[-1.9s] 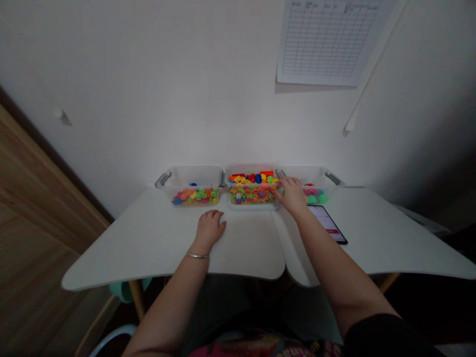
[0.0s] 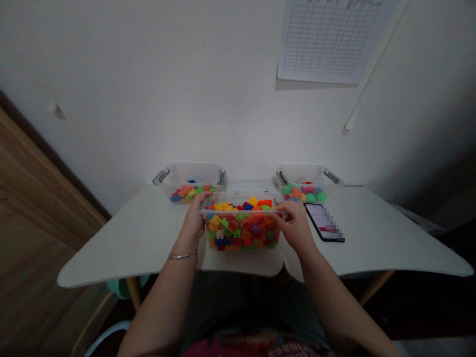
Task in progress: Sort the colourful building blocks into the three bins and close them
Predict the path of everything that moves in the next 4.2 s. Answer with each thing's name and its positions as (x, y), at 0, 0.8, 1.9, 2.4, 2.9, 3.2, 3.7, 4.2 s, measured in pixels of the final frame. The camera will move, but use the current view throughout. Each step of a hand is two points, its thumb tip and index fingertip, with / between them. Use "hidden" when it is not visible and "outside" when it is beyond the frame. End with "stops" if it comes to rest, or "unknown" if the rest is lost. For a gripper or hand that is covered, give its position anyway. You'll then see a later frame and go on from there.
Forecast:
clear bin of building blocks: (242, 221) (235, 217) (226, 221) (227, 221) (227, 221) (227, 221) (231, 221) (233, 224)
white lid with grey handle: (250, 188) (250, 188) (250, 188) (250, 188) (252, 190) (252, 185) (261, 168) (246, 182)
left hand: (205, 197)/(210, 195) (203, 207)/(202, 195) (197, 205)/(199, 195) (195, 202)/(196, 191) (196, 198)/(198, 192) (195, 197)/(196, 191) (189, 191)/(194, 188) (174, 194)/(191, 185)
right hand: (269, 212)/(272, 217) (261, 231)/(264, 230) (275, 206)/(272, 205) (275, 205)/(274, 207) (275, 200)/(275, 199) (275, 191)/(273, 188) (297, 176)/(296, 172) (289, 156)/(284, 154)

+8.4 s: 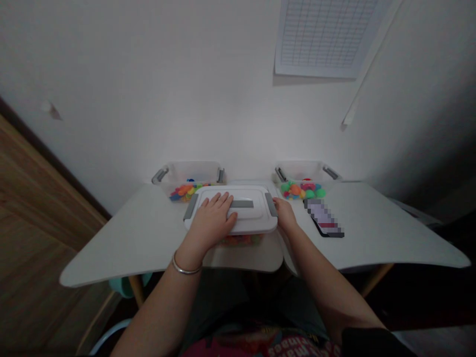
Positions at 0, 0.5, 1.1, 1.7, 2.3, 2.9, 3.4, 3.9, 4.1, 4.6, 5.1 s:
clear bin of building blocks: (234, 229) (225, 231) (218, 234) (219, 233) (244, 226) (257, 220) (254, 209) (251, 201) (250, 198) (249, 197) (244, 192)
clear bin of flat colourful pieces: (190, 180) (190, 180) (190, 180) (190, 180) (190, 180) (190, 182) (182, 192) (178, 198) (175, 201) (172, 206) (175, 208)
white lid with grey handle: (232, 206) (224, 209) (216, 210) (219, 225) (246, 220) (259, 215) (256, 204) (253, 195) (251, 192) (247, 189) (244, 186)
white lid with grey handle: (250, 183) (252, 186) (253, 178) (227, 196) (248, 195) (260, 194) (258, 184) (254, 178) (252, 176) (248, 176) (240, 171)
white lid with grey handle: hidden hidden (253, 182) (228, 214) (248, 214) (260, 210) (258, 200) (254, 191) (252, 188) hidden hidden
left hand: (234, 213)/(233, 197) (222, 215)/(225, 200) (214, 216)/(218, 202) (162, 207)/(164, 191) (217, 207)/(217, 195) (204, 189)/(203, 180) (199, 192)/(198, 191) (192, 203)/(195, 202) (187, 208)/(192, 207) (182, 215)/(187, 215) (184, 216)/(188, 217)
right hand: (269, 202)/(267, 201) (272, 209)/(272, 210) (275, 190)/(274, 189) (266, 214)/(265, 216) (268, 223)/(271, 214) (265, 219)/(262, 211) (264, 207)/(260, 201) (256, 199)/(253, 191) (253, 196)/(250, 188) (256, 196)/(247, 189) (253, 188)/(244, 182)

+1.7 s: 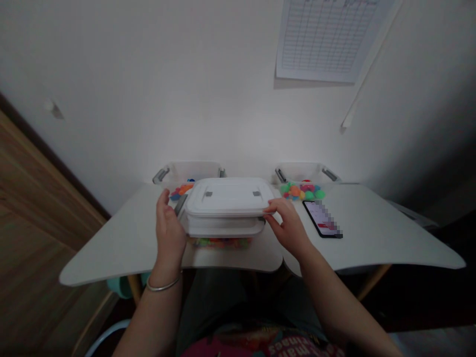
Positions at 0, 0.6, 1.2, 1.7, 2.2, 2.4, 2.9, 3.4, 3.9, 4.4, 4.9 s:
clear bin of building blocks: (221, 232) (246, 225) (259, 220) (255, 209) (252, 201) (251, 198) (250, 197) (245, 193) stops
clear bin of flat colourful pieces: (187, 179) (187, 179) (192, 182) (184, 192) (181, 198) (178, 200) (174, 205) (178, 207) (190, 210) (219, 216) (238, 217)
white lid with grey handle: (221, 224) (247, 219) (260, 215) (257, 204) (254, 195) (252, 192) (248, 189) (245, 187) stops
white lid with grey handle: (231, 195) (250, 195) (262, 193) (259, 184) (256, 178) (253, 177) (249, 176) (241, 172) stops
white lid with grey handle: (231, 213) (250, 213) (262, 210) (259, 200) (256, 191) (253, 189) hidden hidden hidden hidden hidden
left hand: (166, 205)/(168, 190) (219, 207)/(219, 194) (206, 189)/(205, 180) (201, 192)/(200, 190) (194, 203)/(197, 202) (189, 207)/(194, 206) (185, 214)/(189, 215) (186, 215)/(190, 216) (197, 221)/(202, 221) (235, 232)/(237, 228) (266, 236)/(271, 224)
right hand: (267, 213)/(266, 215) (269, 222)/(272, 214) (266, 219)/(263, 211) (265, 207)/(261, 201) (257, 199)/(254, 191) (254, 196)/(251, 188) (257, 197)/(248, 189) (254, 189)/(245, 182) (254, 186)/(246, 177) (256, 186)/(248, 180) (257, 185)/(250, 180)

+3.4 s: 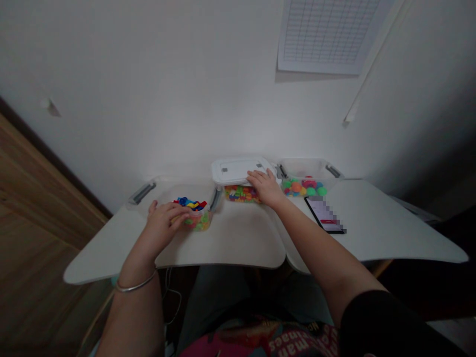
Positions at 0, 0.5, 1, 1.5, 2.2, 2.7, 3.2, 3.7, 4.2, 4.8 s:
clear bin of flat colourful pieces: (178, 205) (191, 208) (222, 214) (241, 214) (242, 212) (244, 211) (247, 216) stops
white lid with grey handle: (242, 169) (244, 166) (243, 167) (242, 166) (242, 166) (243, 166) (243, 165) (250, 162) (248, 194) (249, 182)
left hand: (187, 213)/(191, 214) (199, 219)/(204, 218) (238, 230)/(239, 226) (269, 233)/(274, 221) (205, 210)/(209, 195) (206, 211)/(210, 196) (206, 210)/(210, 195) (205, 205)/(195, 190) (207, 199)/(205, 187) (204, 191)/(190, 179)
right hand: (256, 186)/(246, 179) (256, 183)/(248, 174) (258, 182)/(249, 176) (258, 182)/(251, 177) (272, 180)/(270, 175) (269, 178)/(269, 177) (273, 175)/(269, 174) (287, 168)/(283, 166) (300, 194)/(300, 198) (292, 194)/(300, 185)

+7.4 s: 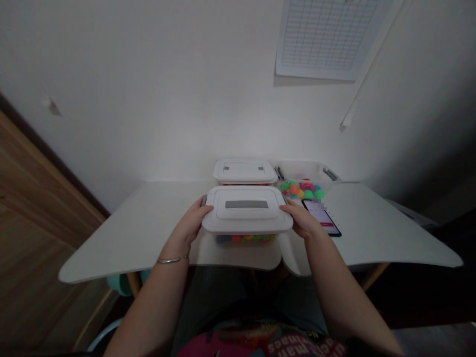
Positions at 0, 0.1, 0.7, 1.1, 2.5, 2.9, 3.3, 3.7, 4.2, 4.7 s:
clear bin of flat colourful pieces: (246, 231) (246, 231) (247, 231) (244, 231) (175, 199) (182, 188) stops
clear bin of colourful balls: (306, 180) (306, 180) (306, 180) (306, 180) (306, 180) (306, 180) (306, 180) (302, 178) (307, 174) (319, 183)
white lid with grey handle: (247, 206) (246, 207) (248, 207) (244, 207) (175, 183) (182, 171) (186, 168) (183, 169) stops
left hand: (216, 207)/(218, 197) (215, 208)/(217, 198) (215, 205)/(210, 189) (221, 204)/(216, 188) (197, 191)/(199, 189) (200, 179)/(204, 178) (205, 178)/(207, 173) (211, 188)/(209, 175) (209, 192)/(211, 177) (209, 193)/(210, 177)
right hand: (279, 207)/(272, 198) (279, 208)/(272, 197) (278, 208)/(279, 191) (277, 206)/(282, 190) (257, 213)/(256, 204) (269, 209)/(268, 202) (284, 199)/(284, 188) (288, 188)/(290, 178) (297, 180)/(298, 178) (300, 189)/(297, 184)

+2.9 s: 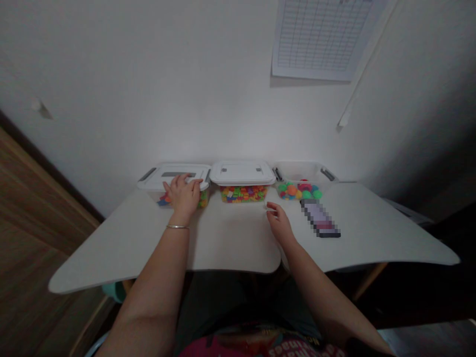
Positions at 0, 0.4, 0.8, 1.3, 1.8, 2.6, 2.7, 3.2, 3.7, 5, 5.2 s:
clear bin of colourful balls: (303, 180) (303, 180) (302, 180) (306, 175) (319, 185) (267, 219) (263, 219) (259, 220) (251, 217) (248, 221) (248, 221)
white lid with grey handle: (242, 172) (242, 172) (242, 172) (242, 172) (242, 172) (242, 172) (242, 172) (242, 172) (244, 171) (256, 177) (253, 179)
left hand: (197, 182)/(201, 181) (203, 181)/(204, 176) (208, 191)/(206, 177) (206, 195)/(209, 179) (206, 196)/(208, 179) (208, 194)/(209, 176) (207, 193)/(209, 175) (209, 187)/(216, 177) (215, 183)/(215, 179) (195, 180)/(194, 166) (204, 190)/(206, 173)
right hand: (268, 212)/(267, 204) (282, 201)/(283, 189) (287, 189)/(289, 180) (296, 182)/(296, 179) (299, 191)/(296, 186) (246, 231)/(243, 232) (240, 232)/(237, 232) (235, 231)/(231, 231) (223, 234)/(220, 232) (296, 185)/(293, 181) (294, 182)/(293, 177)

